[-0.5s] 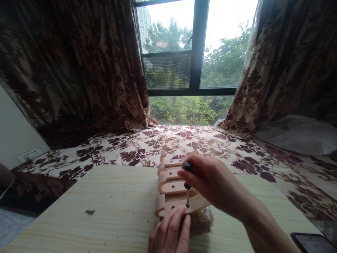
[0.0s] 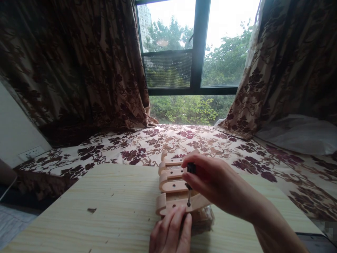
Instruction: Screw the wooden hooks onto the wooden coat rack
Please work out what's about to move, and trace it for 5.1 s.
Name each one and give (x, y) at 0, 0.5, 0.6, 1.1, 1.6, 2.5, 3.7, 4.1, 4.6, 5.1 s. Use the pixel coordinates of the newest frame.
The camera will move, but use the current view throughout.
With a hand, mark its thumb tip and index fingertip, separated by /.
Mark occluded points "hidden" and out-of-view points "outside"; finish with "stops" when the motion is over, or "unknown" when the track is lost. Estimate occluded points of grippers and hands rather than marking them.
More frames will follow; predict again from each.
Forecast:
right hand: (184, 175)/(187, 175) (185, 178)/(185, 177) (185, 179)/(187, 179) (186, 167)/(193, 174) (186, 168)/(191, 172) (179, 181)/(185, 168) unknown

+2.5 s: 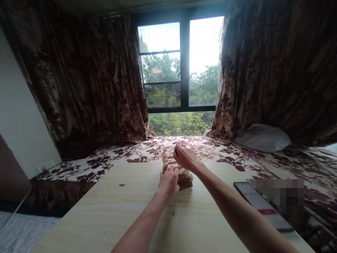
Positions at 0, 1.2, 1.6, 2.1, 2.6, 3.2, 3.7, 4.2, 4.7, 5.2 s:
black-handled screwdriver: (177, 156) (187, 187) (186, 190) (184, 190) (185, 189) (184, 189) (184, 188) (184, 188) stops
left hand: (181, 180)/(178, 171) (183, 237)/(183, 205) outside/(186, 215) outside/(187, 215) (197, 244)/(189, 207) (195, 239)/(188, 207) (193, 237)/(189, 207) stops
right hand: (173, 155)/(176, 151) (181, 183)/(185, 178) (178, 185)/(182, 180) (178, 183)/(182, 179) (179, 184)/(183, 179) (178, 185)/(181, 180) (177, 183)/(181, 179) (176, 182)/(180, 177) (181, 183)/(184, 176) (181, 185)/(184, 178)

